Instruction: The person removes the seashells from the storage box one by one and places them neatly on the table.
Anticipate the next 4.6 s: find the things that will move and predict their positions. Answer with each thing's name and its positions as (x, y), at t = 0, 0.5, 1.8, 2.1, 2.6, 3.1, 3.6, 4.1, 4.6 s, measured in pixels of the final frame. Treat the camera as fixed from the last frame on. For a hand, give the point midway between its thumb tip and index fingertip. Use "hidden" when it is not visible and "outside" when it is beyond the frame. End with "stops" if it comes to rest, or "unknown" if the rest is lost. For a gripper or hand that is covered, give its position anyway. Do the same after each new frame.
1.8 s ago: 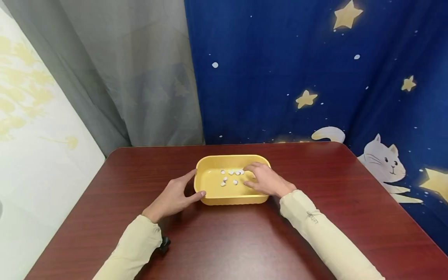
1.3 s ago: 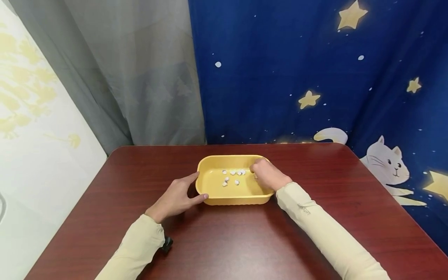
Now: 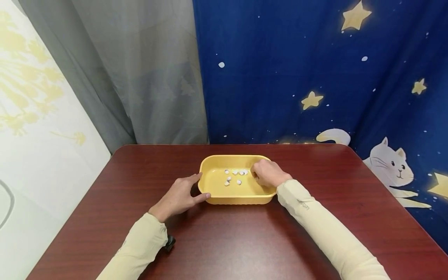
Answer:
small white seashell: hidden (256, 180) (240, 194) (237, 200) (229, 211) (224, 216) (218, 217) stops
right hand: (255, 178) (253, 182) (236, 197) (232, 204) (225, 214) (220, 220) (213, 221) stops

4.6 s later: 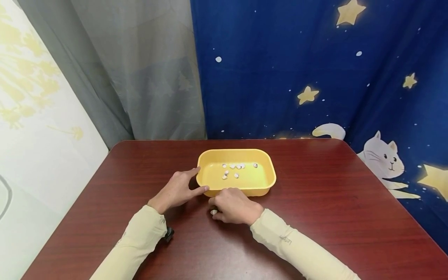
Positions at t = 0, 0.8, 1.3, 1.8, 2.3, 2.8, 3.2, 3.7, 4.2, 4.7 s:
white ridged seashell: (243, 166) (243, 166) (243, 166) (243, 165) (243, 170) (243, 170) (244, 170) (243, 173) (238, 182) (240, 183)
right hand: (210, 214) (221, 191) (239, 174) (242, 169) (242, 171) (241, 171) (242, 171) (240, 174) (241, 175) (237, 185)

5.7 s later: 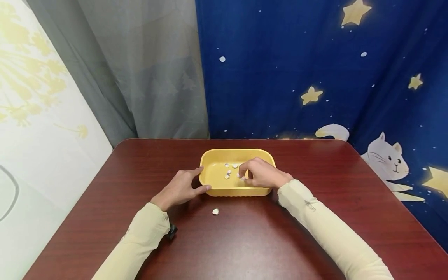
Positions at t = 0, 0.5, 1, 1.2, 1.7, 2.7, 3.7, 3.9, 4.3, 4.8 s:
white ridged seashell: (243, 178) (243, 178) (240, 186) (236, 193) (229, 207) (227, 210) stops
right hand: (239, 180) (238, 180) (234, 189) (230, 196) (225, 210) (223, 213) (234, 178) (237, 174) (235, 172) (237, 176)

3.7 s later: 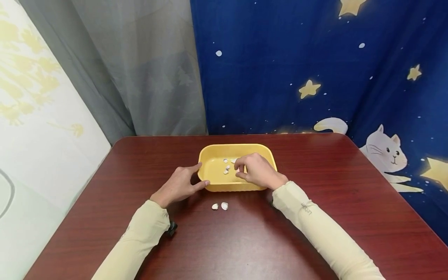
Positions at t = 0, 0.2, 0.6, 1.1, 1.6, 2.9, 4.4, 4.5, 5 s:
small pinkish-white seashell: (237, 171) (237, 171) (237, 171) (239, 171) (240, 170) (245, 181) (234, 205) stops
right hand: (232, 174) (235, 170) (233, 168) (236, 172) (236, 171) (241, 183) (233, 208) stops

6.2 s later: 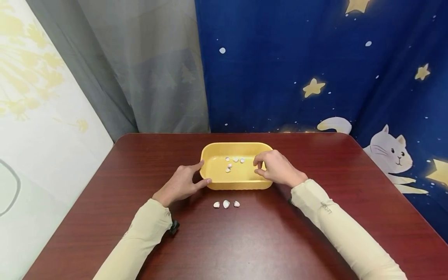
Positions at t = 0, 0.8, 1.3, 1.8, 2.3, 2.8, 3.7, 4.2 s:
small purplish seashell: hidden hidden (254, 161) (254, 163) (254, 167) (255, 173) (250, 194) (248, 203)
right hand: (251, 169) (255, 160) (252, 163) (251, 165) (249, 170) (250, 177) (244, 198) (245, 206)

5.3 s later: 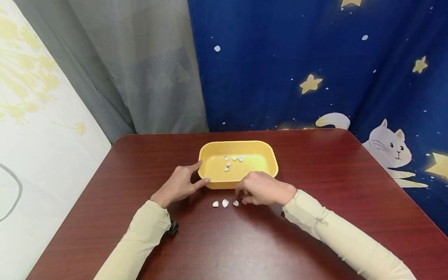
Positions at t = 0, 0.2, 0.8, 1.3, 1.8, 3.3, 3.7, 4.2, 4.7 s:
small cream-white seashell: (234, 158) (234, 158) (234, 158) (234, 158) (234, 158) (229, 164) (226, 174) (221, 185) (218, 197)
right hand: (238, 200) (233, 191) (232, 167) (236, 160) (233, 154) (224, 166) (223, 176) (218, 188) (215, 199)

